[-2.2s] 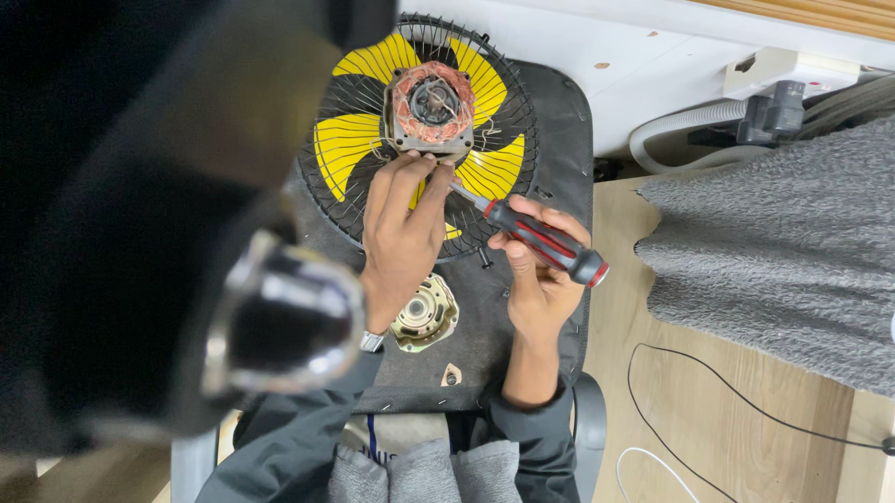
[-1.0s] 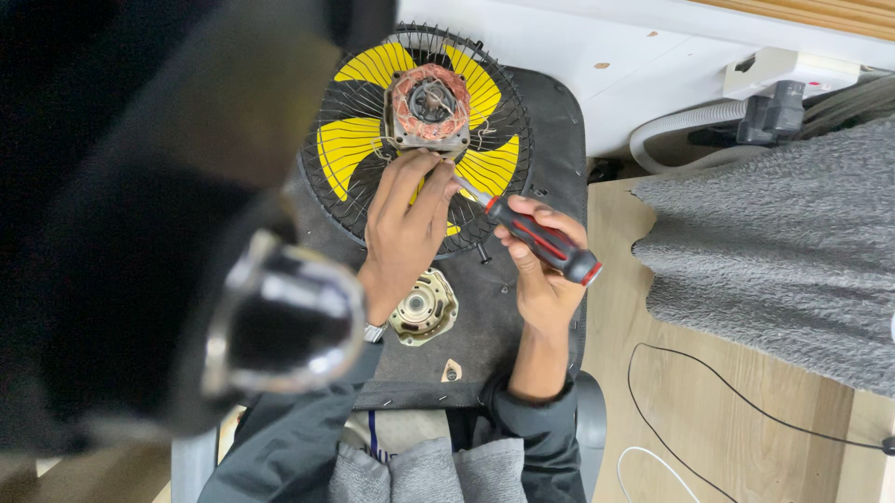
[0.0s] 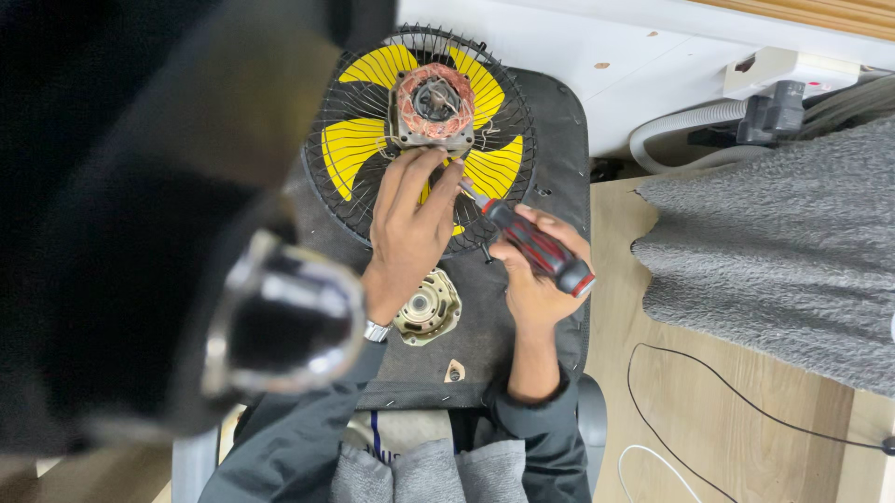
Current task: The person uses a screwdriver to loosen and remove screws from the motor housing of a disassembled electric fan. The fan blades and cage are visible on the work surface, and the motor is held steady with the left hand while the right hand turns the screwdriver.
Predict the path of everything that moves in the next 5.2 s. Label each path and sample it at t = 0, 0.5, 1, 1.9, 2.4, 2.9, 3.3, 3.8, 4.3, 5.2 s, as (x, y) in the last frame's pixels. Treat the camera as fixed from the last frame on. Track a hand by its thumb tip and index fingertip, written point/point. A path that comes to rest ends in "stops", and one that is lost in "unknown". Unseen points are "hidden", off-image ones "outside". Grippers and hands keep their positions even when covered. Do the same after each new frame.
red and black screwdriver: (529, 239) (539, 220) (538, 220) (534, 233) (534, 232) (529, 237) (531, 234) (518, 248) (524, 238) (520, 238)
right hand: (496, 246)/(544, 219) (513, 221)/(553, 196) (521, 230)/(567, 200) (506, 238)/(548, 210) (507, 231)/(545, 211) (501, 249)/(545, 206) (502, 242)/(551, 208) (485, 255)/(545, 216) (494, 248)/(544, 211) (515, 265)/(569, 217)

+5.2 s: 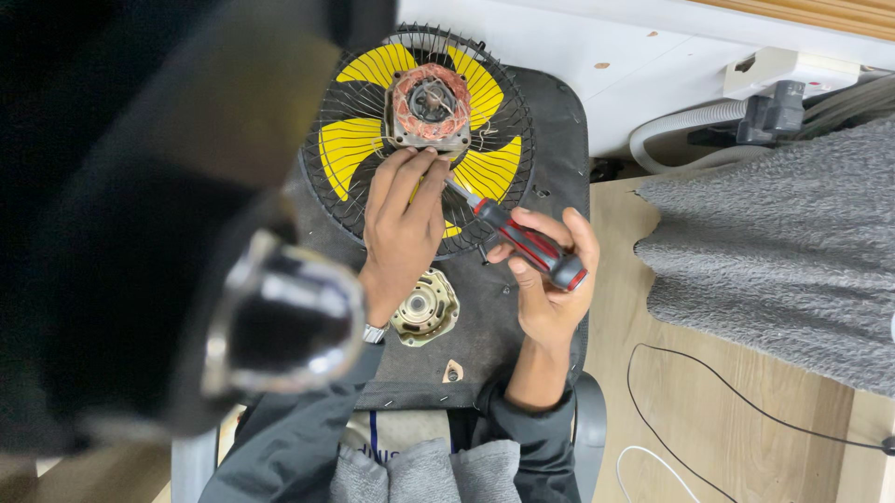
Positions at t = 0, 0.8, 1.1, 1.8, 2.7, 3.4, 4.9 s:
red and black screwdriver: (519, 238) (518, 229) (539, 234) (530, 237) (528, 221) (532, 203) (533, 227)
left hand: (436, 188)/(441, 157) (442, 189)/(445, 158) (457, 187)/(448, 160) (450, 188)/(451, 160) stops
right hand: (513, 264)/(568, 217) (512, 253)/(556, 211) (547, 261)/(588, 224) (520, 258)/(568, 225) (501, 232)/(560, 178) (517, 210)/(559, 174) (501, 228)/(551, 202)

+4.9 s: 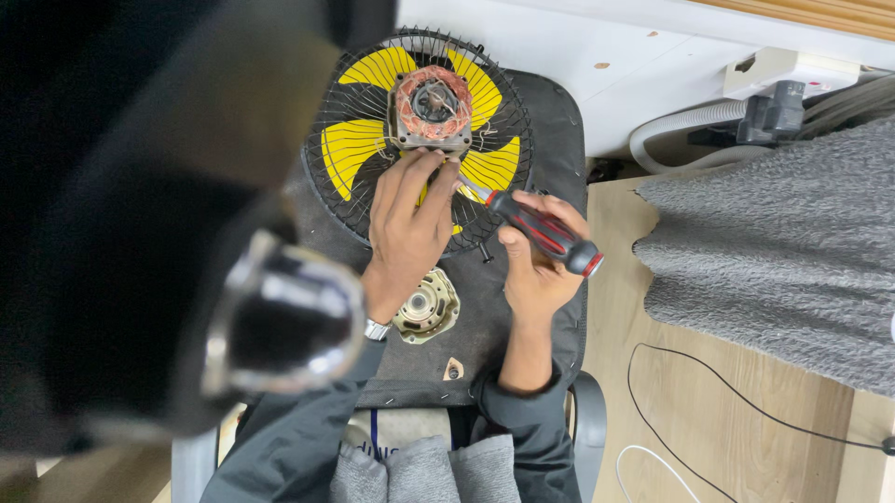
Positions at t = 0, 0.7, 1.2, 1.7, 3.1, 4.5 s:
right hand: (501, 227)/(551, 201) (505, 241)/(555, 193) (519, 230)/(558, 193) (522, 223)/(566, 191) (515, 225)/(564, 197) (525, 230)/(564, 198)

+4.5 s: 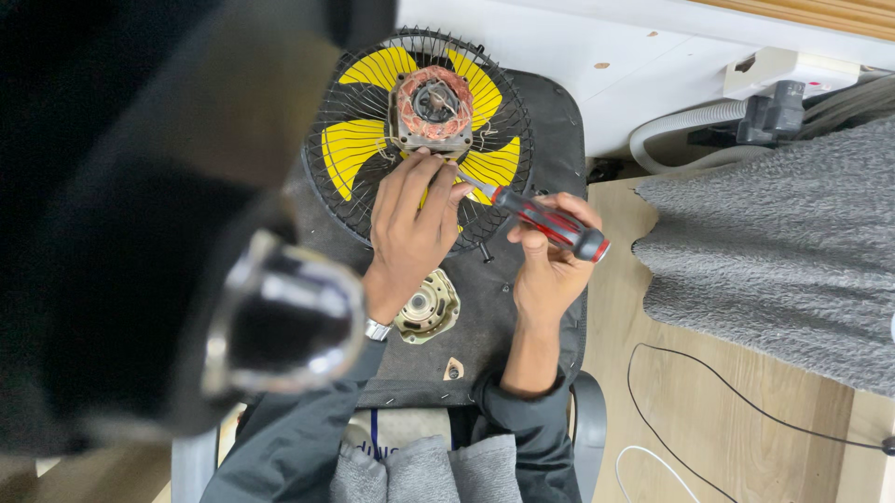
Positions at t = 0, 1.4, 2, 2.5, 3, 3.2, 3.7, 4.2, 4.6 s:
right hand: (526, 231)/(566, 199) (512, 229)/(573, 198) (514, 235)/(579, 198) (515, 237)/(570, 202) (511, 241)/(564, 205) (508, 227)/(556, 200) (511, 225)/(559, 198) (514, 232)/(571, 192) (505, 233)/(566, 199)

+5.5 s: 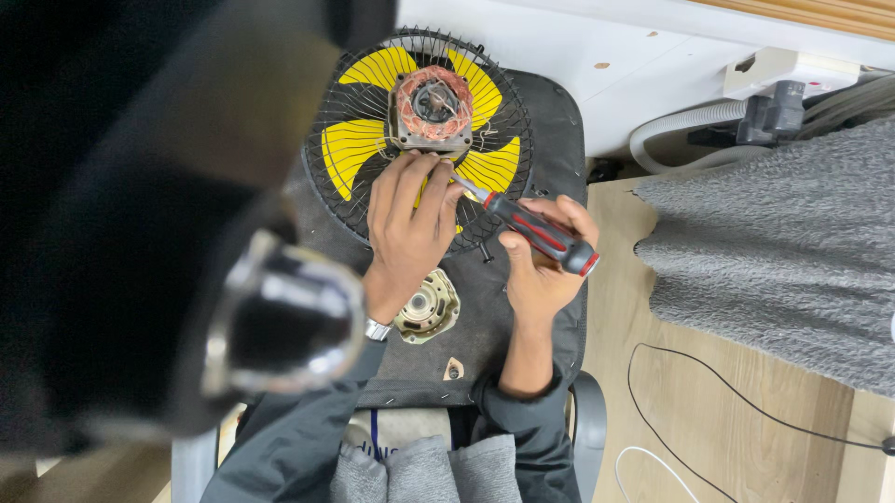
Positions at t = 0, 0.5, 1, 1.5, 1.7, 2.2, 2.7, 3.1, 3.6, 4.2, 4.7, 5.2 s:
red and black screwdriver: (529, 226) (532, 220) (531, 221) (531, 223) (524, 233) (523, 237) (521, 237) (528, 229) (534, 210) (523, 231) (516, 244) (524, 239)
right hand: (501, 232)/(565, 201) (493, 219)/(555, 187) (495, 221)/(547, 195) (494, 221)/(548, 196) (492, 237)/(548, 199) (498, 245)/(546, 199) (498, 245)/(538, 206) (508, 240)/(555, 203) (519, 230)/(569, 179) (501, 244)/(533, 204) (493, 268)/(525, 217) (488, 243)/(544, 198)

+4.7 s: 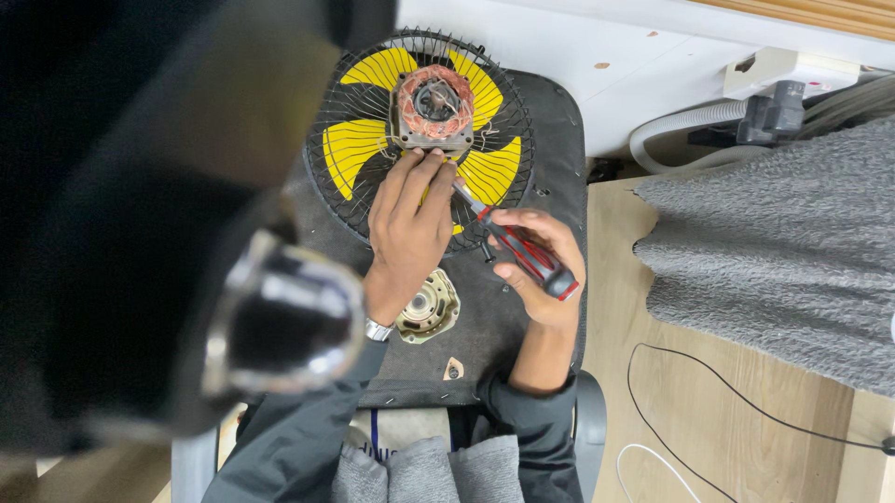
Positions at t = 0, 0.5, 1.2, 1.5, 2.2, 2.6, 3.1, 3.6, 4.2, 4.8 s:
right hand: (494, 268)/(526, 218) (489, 243)/(545, 198) (493, 280)/(552, 216) (508, 256)/(547, 212) (502, 254)/(570, 202) (502, 254)/(573, 206) (505, 251)/(570, 209) (502, 248)/(552, 206) (489, 259)/(550, 210) (494, 263)/(550, 221)

